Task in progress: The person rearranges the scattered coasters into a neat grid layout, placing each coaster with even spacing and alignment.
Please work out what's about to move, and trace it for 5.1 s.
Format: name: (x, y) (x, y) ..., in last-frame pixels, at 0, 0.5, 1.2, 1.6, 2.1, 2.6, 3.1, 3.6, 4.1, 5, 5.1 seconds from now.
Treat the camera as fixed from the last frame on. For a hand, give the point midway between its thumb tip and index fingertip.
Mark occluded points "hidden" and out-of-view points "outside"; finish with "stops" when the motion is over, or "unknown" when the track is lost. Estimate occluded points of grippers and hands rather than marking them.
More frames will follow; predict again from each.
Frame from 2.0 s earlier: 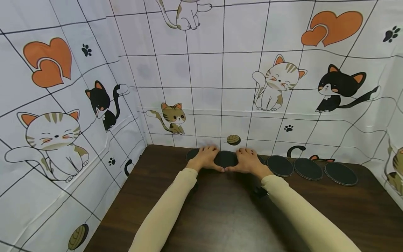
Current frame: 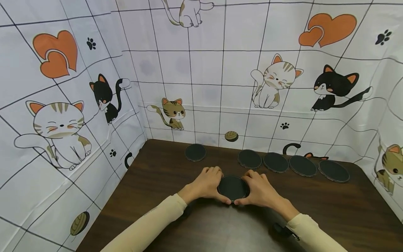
round black coaster: (195, 152) (195, 152) (195, 152) (195, 152) (195, 152) (195, 152) (195, 151) (196, 151) (195, 152) (203, 151) (207, 150)
left hand: (228, 189) (231, 194) (230, 193) (215, 169) (196, 156) (191, 151) (193, 151) (193, 152) (193, 153) (200, 152) (204, 152)
right hand: (239, 190) (241, 197) (241, 196) (235, 173) (213, 162) (208, 157) (204, 154) (202, 154) (203, 155) (210, 155) (215, 155)

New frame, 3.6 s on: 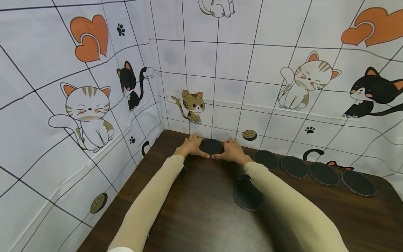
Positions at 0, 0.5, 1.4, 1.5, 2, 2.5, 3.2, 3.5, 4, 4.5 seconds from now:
round black coaster: (212, 147) (211, 148) (219, 147) (223, 147) (254, 158) (279, 180) (285, 203) stops
left hand: (209, 148) (209, 148) (216, 149) (220, 149) (251, 158) (274, 181) (277, 204) (278, 206) (277, 208) (276, 203)
right hand: (218, 150) (219, 151) (227, 152) (232, 153) (264, 164) (292, 187) (296, 211) (297, 212) (296, 213) (297, 209)

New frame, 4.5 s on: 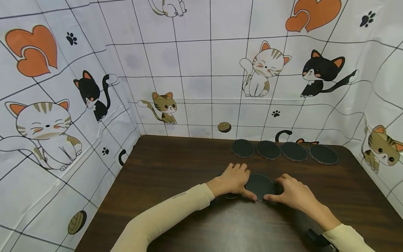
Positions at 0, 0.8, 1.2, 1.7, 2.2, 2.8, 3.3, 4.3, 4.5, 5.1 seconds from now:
round black coaster: (243, 148) (243, 148) (242, 148) (242, 148) (242, 148) (243, 149) (243, 149) (275, 159) (281, 166) (294, 185)
left hand: (252, 187) (237, 152) (239, 149) (239, 149) (240, 149) (240, 149) (241, 150) (270, 159) (276, 166) (285, 187)
right hand: (271, 189) (253, 151) (249, 148) (249, 149) (250, 150) (250, 150) (251, 150) (284, 161) (291, 169) (302, 187)

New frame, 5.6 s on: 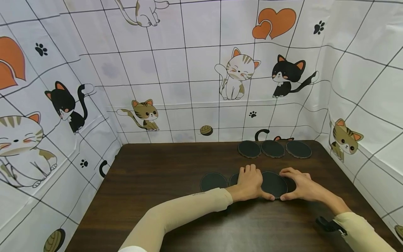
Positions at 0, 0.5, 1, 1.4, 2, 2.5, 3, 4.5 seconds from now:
round black coaster: (249, 149) (249, 149) (249, 149) (249, 149) (249, 149) (249, 149) (249, 149) (238, 147)
left hand: (267, 189) (268, 190) (264, 178) (251, 152) (245, 150) (245, 150) (245, 150) (232, 149)
right hand: (281, 185) (282, 186) (281, 177) (269, 153) (258, 149) (256, 149) (255, 150) (245, 149)

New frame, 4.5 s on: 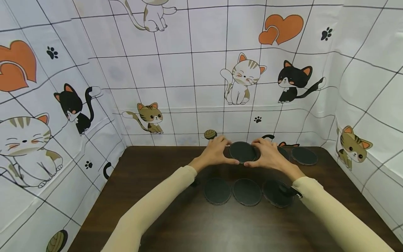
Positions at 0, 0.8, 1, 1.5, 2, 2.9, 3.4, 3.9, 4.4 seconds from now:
round black coaster: (242, 152) (219, 186) (214, 197) (209, 218) (213, 224) (214, 225) stops
left hand: (237, 153) (213, 188) (208, 199) (202, 221) (207, 226) (206, 226) (225, 188) (256, 166) (267, 158)
right hand: (249, 154) (226, 187) (222, 197) (216, 219) (221, 224) (222, 223) (242, 194) (275, 172) (281, 159)

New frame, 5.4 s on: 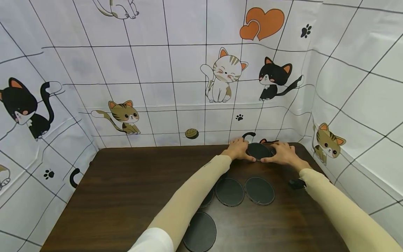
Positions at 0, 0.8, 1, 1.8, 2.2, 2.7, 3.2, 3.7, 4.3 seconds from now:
round black coaster: (258, 151) (258, 150) (257, 151) (250, 161) (243, 187) (235, 212) (235, 229) stops
left hand: (253, 151) (254, 151) (253, 152) (243, 162) (235, 189) (226, 216) (224, 235) (223, 236) (227, 217)
right hand: (267, 152) (265, 153) (265, 154) (257, 164) (250, 190) (242, 214) (243, 230) (242, 231) (252, 208)

